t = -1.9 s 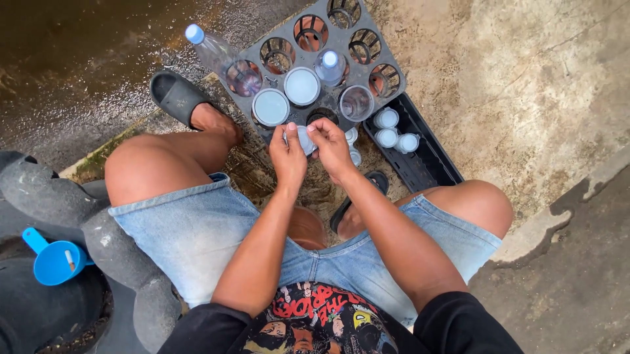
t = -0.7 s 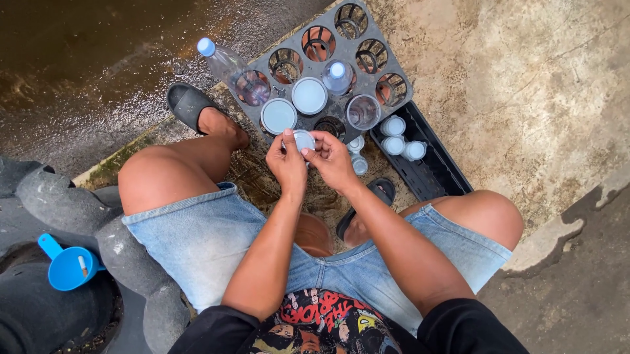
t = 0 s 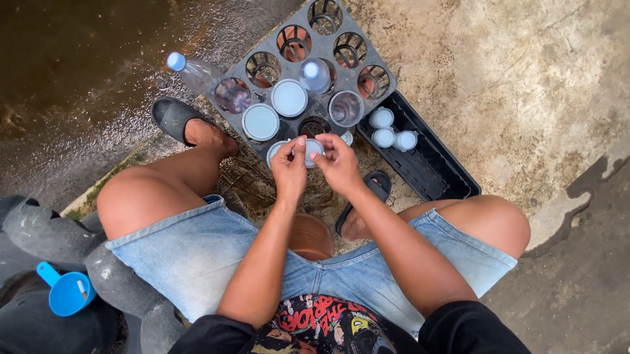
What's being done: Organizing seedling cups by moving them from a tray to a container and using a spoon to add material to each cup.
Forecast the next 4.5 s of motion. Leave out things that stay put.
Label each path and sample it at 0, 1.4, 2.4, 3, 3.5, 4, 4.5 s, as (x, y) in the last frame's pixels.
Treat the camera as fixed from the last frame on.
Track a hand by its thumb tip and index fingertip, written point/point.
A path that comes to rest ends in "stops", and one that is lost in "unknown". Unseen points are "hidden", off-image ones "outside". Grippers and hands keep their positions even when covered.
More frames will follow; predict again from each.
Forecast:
small translucent plastic cup with hinged lid: (312, 151) (412, 160) (405, 160) stops
left hand: (303, 140)/(306, 137) (375, 168)/(373, 162) (351, 156)/(354, 161) (334, 158)/(339, 162) (339, 161)/(345, 163) (342, 162)/(347, 164) (352, 167)/(357, 165)
right hand: (312, 154)/(318, 138) (408, 162)/(422, 162) (367, 160)/(374, 153) (357, 166)/(367, 148) (354, 167)/(363, 149) (351, 165)/(362, 148) (357, 166)/(378, 150)

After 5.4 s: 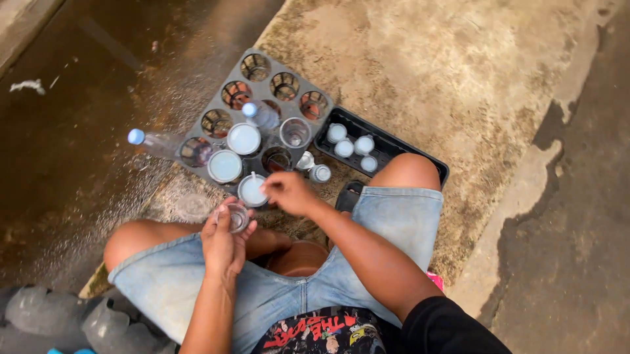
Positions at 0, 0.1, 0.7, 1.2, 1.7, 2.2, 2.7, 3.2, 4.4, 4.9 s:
small clear plastic cup with hinged lid: (234, 217) (224, 217) (230, 208) (230, 203) (228, 200) (231, 193) (235, 195) (243, 192) (231, 194) (229, 195)
white plastic spoon: (253, 178) (253, 178) (250, 178) (252, 186) (263, 181) (265, 181) (264, 171) (247, 174) (267, 178) (265, 177)
left hand: (222, 206)/(232, 199) (208, 204)/(218, 196) (213, 203)/(220, 195) (211, 198)/(222, 188) (211, 193)/(210, 186) (214, 196)/(216, 191) (216, 197)/(222, 191) (225, 193)/(230, 188) (213, 199)/(217, 192) (212, 201)/(215, 193)
right hand: (265, 187)/(262, 188) (281, 172)/(278, 174) (252, 181)/(248, 166) (250, 186)/(252, 184) (265, 176)/(267, 177) (284, 162)/(281, 169) (286, 149)/(284, 157) (271, 154)/(269, 160) (283, 162)/(279, 167) (289, 158)/(285, 166)

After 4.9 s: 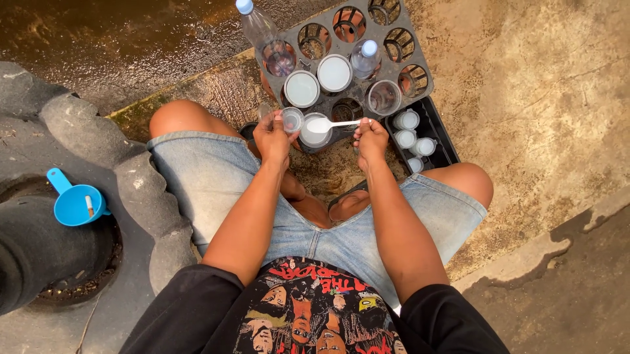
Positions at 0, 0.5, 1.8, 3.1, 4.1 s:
left hand: (275, 116)/(280, 110) (284, 116)/(290, 113) (281, 115)/(286, 112) (279, 118)/(285, 114) (285, 119)/(290, 118)
right hand: (365, 119)/(358, 124) (373, 109)/(365, 112) (353, 118)/(347, 118) (376, 112)/(367, 115) (369, 112)/(360, 113)

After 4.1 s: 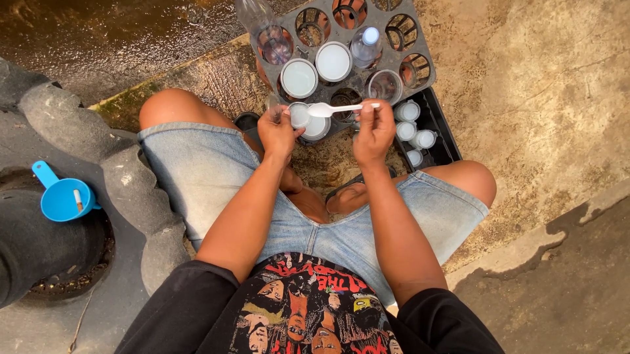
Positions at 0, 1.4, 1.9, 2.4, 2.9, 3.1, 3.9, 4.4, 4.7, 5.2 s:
white plastic spoon: (338, 109) (332, 120) (336, 117) (338, 108) (326, 115) (347, 109) (332, 120) (336, 114) (336, 105) (333, 107)
right hand: (371, 105)/(361, 106) (356, 112)/(351, 114) (366, 107)/(359, 109) (372, 99)/(366, 99) (349, 112)/(341, 116) (375, 103)/(367, 104) (353, 109)/(347, 110) (365, 104)/(359, 105) (369, 97)/(365, 97) (358, 101)/(351, 104)

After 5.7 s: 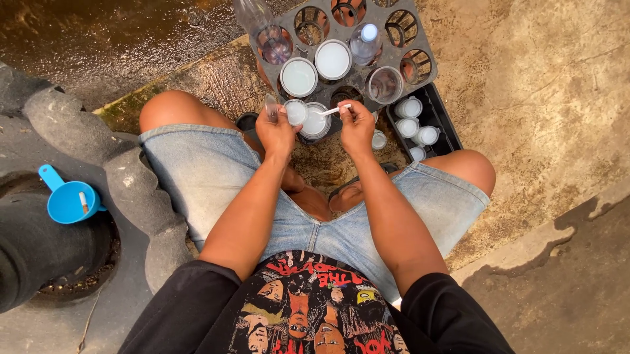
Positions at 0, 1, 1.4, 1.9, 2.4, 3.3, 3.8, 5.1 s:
right hand: (344, 106)/(340, 104) (361, 108)/(354, 109) (367, 99)/(361, 98) (350, 101)/(343, 104) (356, 101)/(351, 99) (359, 107)/(353, 108) (365, 96)/(359, 94) (335, 113)/(330, 113)

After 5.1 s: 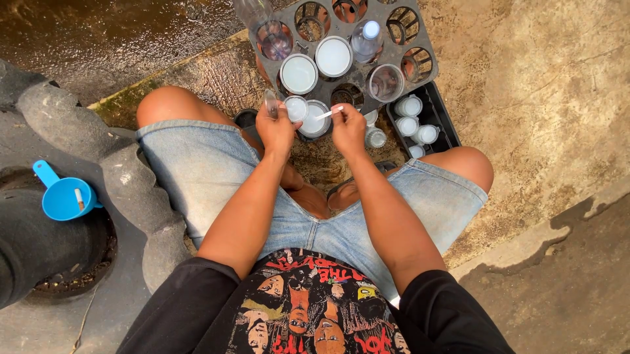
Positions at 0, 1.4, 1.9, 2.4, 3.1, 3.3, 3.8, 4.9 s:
white plastic spoon: (328, 114) (328, 99) (335, 106) (326, 116) (335, 111) (337, 104) (329, 99) (330, 117)
right hand: (336, 109)/(331, 108) (361, 93)/(353, 93) (355, 99)/(345, 99) (334, 110)/(330, 110) (366, 102)/(360, 103) (371, 96)/(363, 96) (367, 95)/(356, 95) (348, 110)/(340, 111)

